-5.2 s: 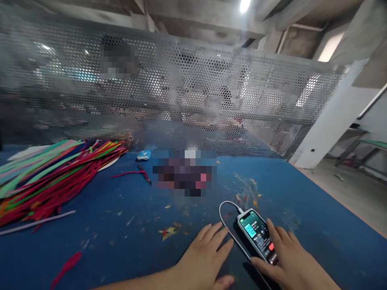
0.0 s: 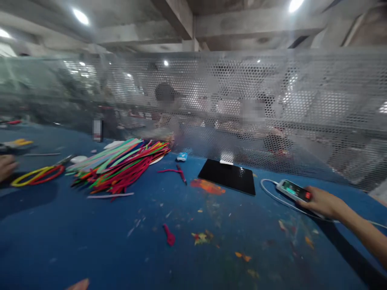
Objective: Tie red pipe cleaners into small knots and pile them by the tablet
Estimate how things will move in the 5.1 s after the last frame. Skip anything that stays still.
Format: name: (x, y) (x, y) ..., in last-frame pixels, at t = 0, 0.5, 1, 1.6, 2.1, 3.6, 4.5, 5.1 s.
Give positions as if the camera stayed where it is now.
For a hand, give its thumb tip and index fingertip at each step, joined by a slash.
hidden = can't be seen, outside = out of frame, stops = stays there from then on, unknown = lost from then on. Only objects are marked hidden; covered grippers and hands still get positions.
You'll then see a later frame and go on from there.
small knotted red pipe cleaner: (169, 235) (169, 235) (169, 235) (149, 196) (153, 195) stops
short red pipe cleaner: (169, 170) (169, 170) (169, 170) (169, 170) (163, 175) (225, 230) (228, 214) (227, 217)
lavender pipe cleaner: (111, 196) (111, 196) (122, 200) (117, 204) (102, 210) stops

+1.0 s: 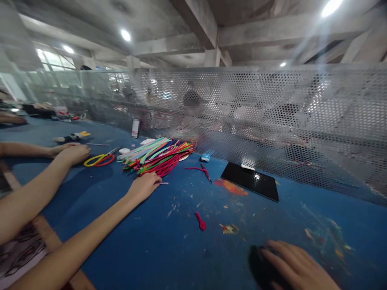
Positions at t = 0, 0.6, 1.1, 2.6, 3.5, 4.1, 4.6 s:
small knotted red pipe cleaner: (201, 222) (181, 184) (185, 183) stops
short red pipe cleaner: (195, 168) (195, 168) (191, 169) (251, 222) (253, 209) (252, 212) (250, 214)
lavender pipe cleaner: (162, 184) (159, 186) (150, 188) stops
left hand: (161, 184)/(164, 185) (157, 183)/(159, 186) (152, 176)/(154, 178) (258, 208)/(254, 208) (258, 209)/(258, 211) (258, 208)/(257, 208) (251, 204)/(248, 204)
right hand: (264, 277)/(247, 252) (183, 187)/(184, 183) (189, 170)/(190, 166) (263, 217)/(255, 213) (260, 212)/(257, 221) (259, 216)/(259, 221) (259, 222)/(255, 221)

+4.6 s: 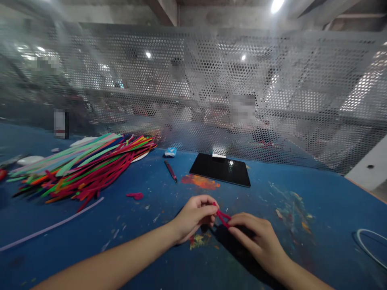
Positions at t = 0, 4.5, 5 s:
left hand: (220, 209)/(218, 208) (218, 223)/(223, 220) (218, 218)/(221, 217)

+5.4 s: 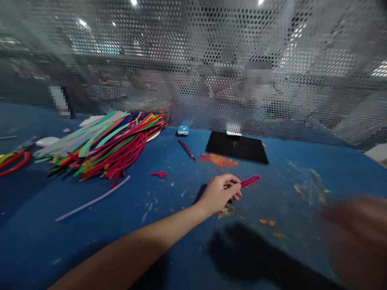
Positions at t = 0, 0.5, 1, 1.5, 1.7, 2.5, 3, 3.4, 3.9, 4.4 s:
short red pipe cleaner: (249, 181) (248, 183) (250, 187) (247, 190) (249, 195) (249, 196) (251, 201) (246, 204) (250, 201) (251, 203)
left hand: (241, 186)/(242, 188) (243, 184)/(243, 187) (246, 192)/(247, 199) (251, 198)/(246, 194) (253, 202)/(247, 197) (251, 193)/(248, 199) (251, 199)/(246, 205) (247, 199)/(247, 207) (251, 204)/(247, 206) (255, 209)/(252, 208)

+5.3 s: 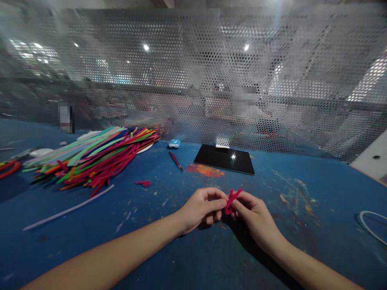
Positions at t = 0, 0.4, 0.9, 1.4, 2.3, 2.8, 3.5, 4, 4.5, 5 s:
short red pipe cleaner: (231, 201) (231, 201) (227, 198) (224, 198) (228, 199) (224, 194) (228, 199) (234, 198) (234, 200) (233, 202)
left hand: (229, 202)/(227, 202) (232, 206)/(227, 204) (229, 202)/(227, 200) (226, 198)/(223, 199) (222, 190)/(222, 195) (215, 185)/(216, 183) (226, 194)/(227, 197) (234, 207)/(228, 203) (234, 209)/(231, 200) (230, 202)/(230, 205)
right hand: (230, 199)/(228, 200) (231, 200)/(229, 202) (228, 202)/(225, 202) (227, 205)/(224, 202) (233, 197)/(236, 200) (238, 192)/(230, 193) (233, 197)/(227, 206) (232, 199)/(230, 206) (231, 201)/(231, 205) (231, 202)/(232, 200)

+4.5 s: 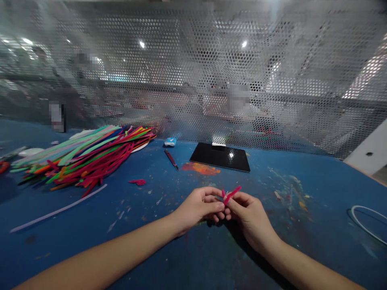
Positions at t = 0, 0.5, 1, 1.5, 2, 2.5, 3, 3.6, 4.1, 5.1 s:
short red pipe cleaner: (228, 198) (226, 200) (225, 199) (225, 202) (225, 202) (224, 203) (223, 203) (226, 217) (230, 216) (223, 205)
left hand: (227, 206)/(225, 198) (224, 200)/(224, 203) (225, 204)/(222, 203) (225, 202)/(224, 206) (226, 204)/(224, 204) (226, 204)/(224, 203) (226, 201)/(222, 201) (221, 211)/(218, 203) (223, 209)/(213, 200) (213, 240)/(212, 240)
right hand: (224, 198)/(224, 203) (224, 200)/(226, 198) (224, 199)/(224, 198) (225, 201)/(227, 201) (224, 203)/(226, 203) (225, 200)/(225, 201) (224, 202)/(225, 203) (228, 213)/(216, 206) (228, 213)/(220, 204) (219, 213)/(218, 221)

